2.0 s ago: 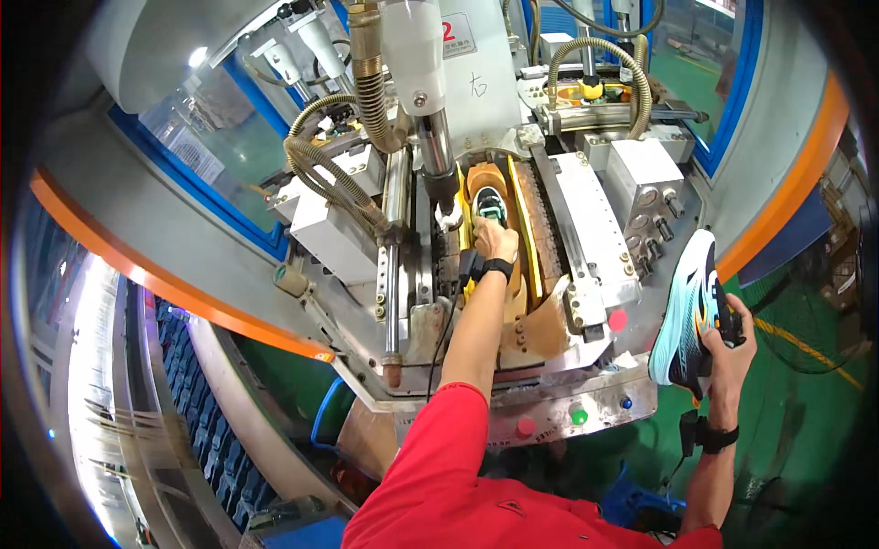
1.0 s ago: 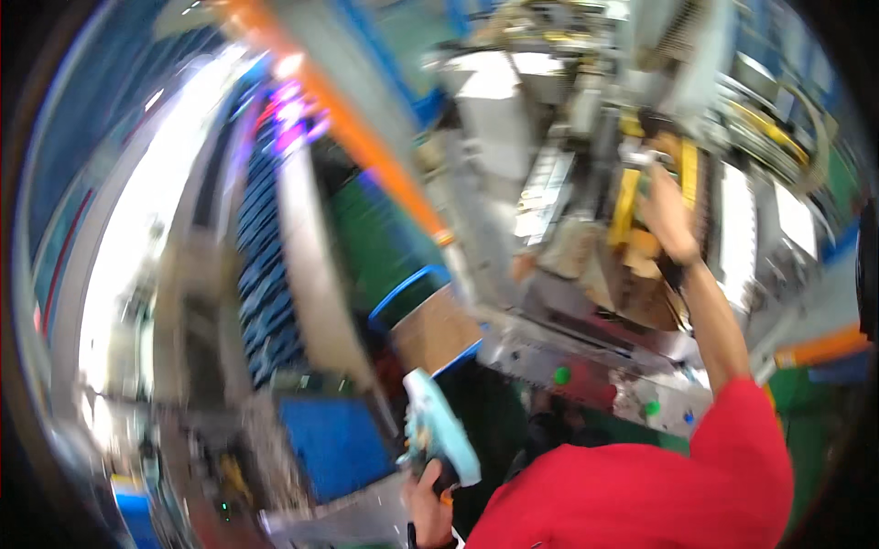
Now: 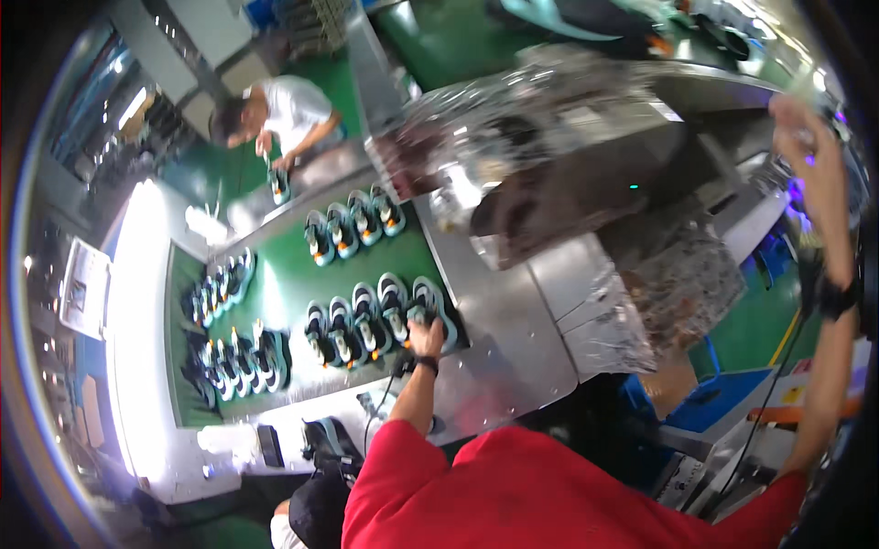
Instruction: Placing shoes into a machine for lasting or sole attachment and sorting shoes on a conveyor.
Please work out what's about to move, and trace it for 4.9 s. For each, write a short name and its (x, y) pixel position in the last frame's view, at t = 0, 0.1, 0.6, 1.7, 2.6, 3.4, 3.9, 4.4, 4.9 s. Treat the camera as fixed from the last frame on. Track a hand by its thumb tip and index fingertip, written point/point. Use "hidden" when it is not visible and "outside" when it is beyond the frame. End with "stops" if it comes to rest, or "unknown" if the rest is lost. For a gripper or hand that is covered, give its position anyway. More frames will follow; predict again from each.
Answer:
black and turquoise sneaker: (431, 309) (429, 290) hidden hidden hidden hidden (405, 365) stops
black and turquoise sneaker: (577, 19) (577, 19) (545, 5) hidden hidden hidden hidden hidden hidden
black and turquoise sneaker: hidden hidden hidden hidden outside outside outside (487, 453) (380, 256)
black and turquoise sneaker: hidden hidden hidden hidden hidden hidden (564, 58) (564, 58) (541, 61)
left hand: (437, 323)/(418, 315) (447, 313)/(419, 306) (432, 321)/(406, 307) outside outside (656, 542)/(664, 525) (589, 545)/(586, 537) (469, 419)/(470, 413) (405, 257)/(392, 254)
right hand: (781, 136)/(776, 108) (697, 45)/(687, 14) (595, 35)/outside outside unknown

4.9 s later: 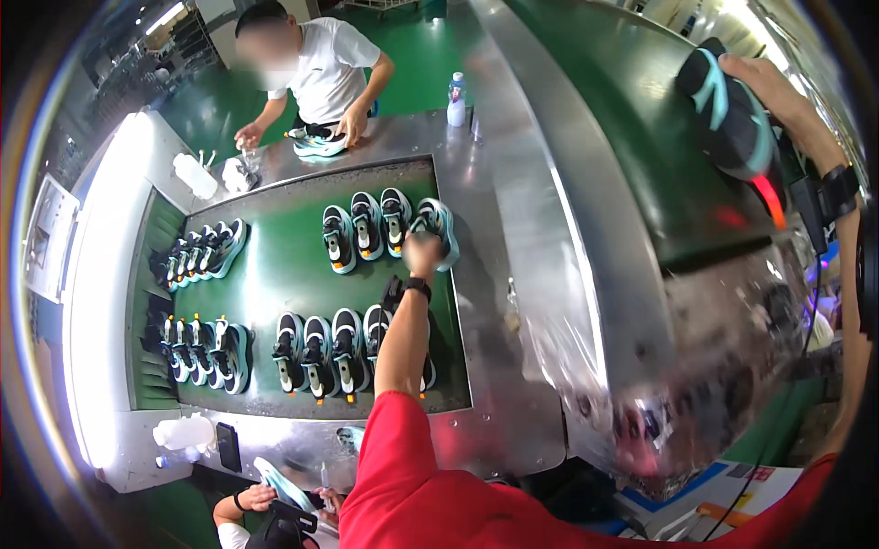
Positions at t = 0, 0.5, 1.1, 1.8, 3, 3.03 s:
black and turquoise sneaker: (728, 117) (848, 178) hidden outside outside outside
left hand: (446, 236)/(430, 230) (525, 426)/(526, 408) outside outside outside outside

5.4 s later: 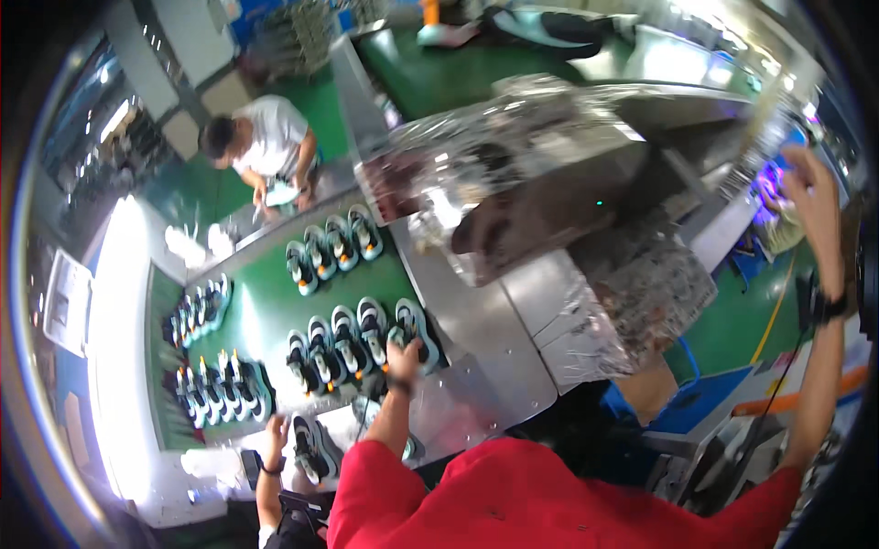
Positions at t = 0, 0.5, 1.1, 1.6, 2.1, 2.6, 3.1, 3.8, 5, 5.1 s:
black and turquoise sneaker: (415, 334) (415, 305) hidden hidden hidden hidden hidden (398, 337) stops
black and turquoise sneaker: (549, 30) (611, 38) (780, 408) outside hidden outside outside outside hidden hidden
black and turquoise sneaker: hidden hidden hidden hidden outside hidden (692, 524) (476, 416) (366, 198) (366, 198)
black and turquoise sneaker: hidden hidden hidden hidden hidden hidden hidden (449, 23) (513, 39) (499, 44)
left hand: (421, 339)/(408, 334) (424, 331)/(398, 324) (690, 384)/(705, 403) outside outside outside (632, 508)/(633, 491) (463, 409)/(438, 393) (452, 329)/(449, 321) (458, 344)/(457, 338)
right hand: (796, 184)/(794, 157) (604, 40)/(607, 35) (760, 396)/(809, 356) outside unknown

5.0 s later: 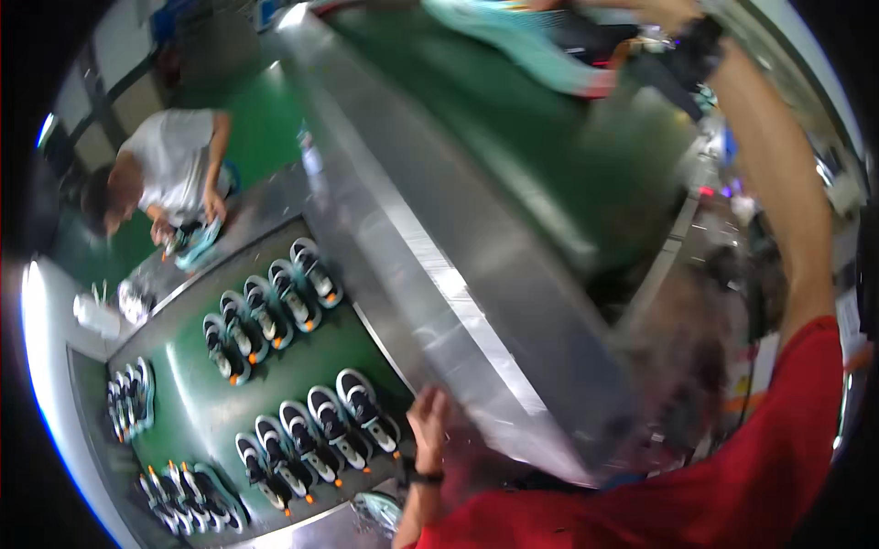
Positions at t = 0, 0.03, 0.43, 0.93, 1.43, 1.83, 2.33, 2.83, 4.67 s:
black and turquoise sneaker: hidden hidden hidden outside outside (729, 545) (728, 536) (657, 532) (379, 485)
black and turquoise sneaker: (529, 38) (505, 42) (808, 184) (739, 515) outside outside (706, 538) (724, 538) hidden
left hand: (436, 398)/(427, 388) (448, 413)/(441, 404) (686, 471)/(686, 396) (731, 540)/(743, 516) outside/(704, 548) (701, 536)/(704, 529) (708, 539)/(708, 525) outside/(633, 544) (385, 461)/(363, 454)
right hand: (545, 9)/outside (528, 13)/outside unknown

